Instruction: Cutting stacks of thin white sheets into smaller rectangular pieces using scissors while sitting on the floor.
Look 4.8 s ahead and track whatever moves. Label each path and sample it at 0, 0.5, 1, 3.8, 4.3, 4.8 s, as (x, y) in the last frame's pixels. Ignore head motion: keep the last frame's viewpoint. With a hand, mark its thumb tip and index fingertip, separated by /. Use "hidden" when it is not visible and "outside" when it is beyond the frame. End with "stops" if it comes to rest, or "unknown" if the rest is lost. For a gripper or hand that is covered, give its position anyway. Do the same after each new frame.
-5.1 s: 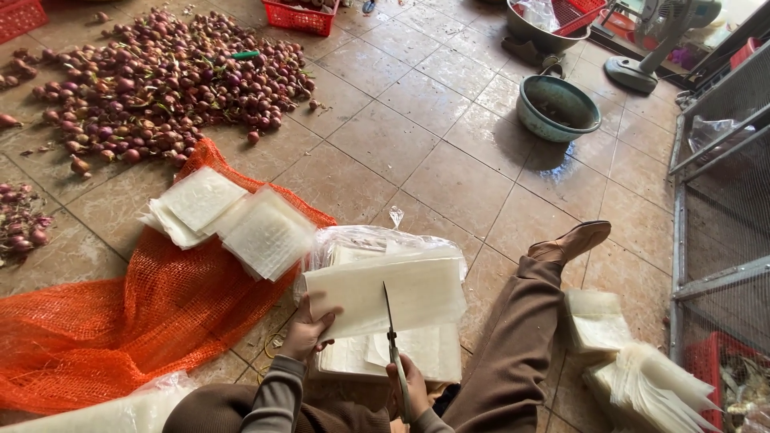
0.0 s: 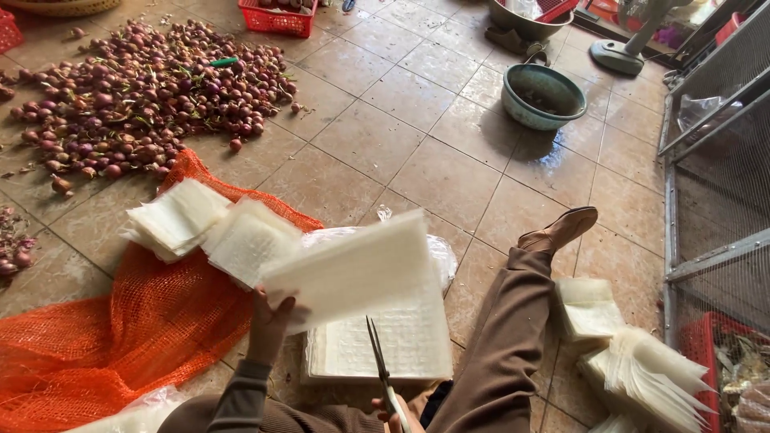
scissors: (385, 378) (387, 361) (390, 356) hidden hidden (479, 333)
thin white sheets: (349, 272) (372, 285) (381, 305) (187, 205) stops
left hand: (291, 301)/(278, 282) (310, 316)/(301, 302) (323, 322)/(311, 296) (205, 215)/(203, 210) (229, 215)/(222, 211) (363, 309)/(375, 280)
right hand: (396, 407)/(380, 392) (383, 390)/(379, 387) (389, 374)/(383, 385) unknown

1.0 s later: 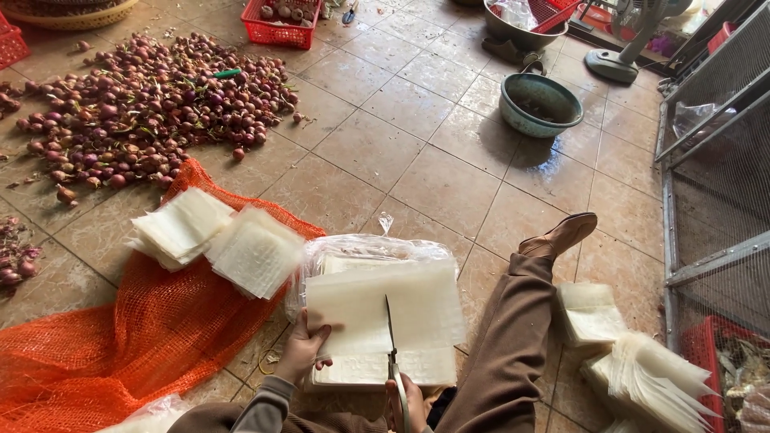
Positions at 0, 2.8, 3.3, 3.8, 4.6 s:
scissors: (393, 360) hidden hidden (481, 337) hidden
thin white sheets: (385, 309) (190, 211) stops
thin white sheets: (379, 366) (379, 366) (379, 366) (379, 366) (413, 329)
left hand: (327, 326)/(315, 300) (208, 221)/(206, 217) (234, 220)/(226, 216) (366, 313)/(379, 284) (396, 307)/(406, 301)

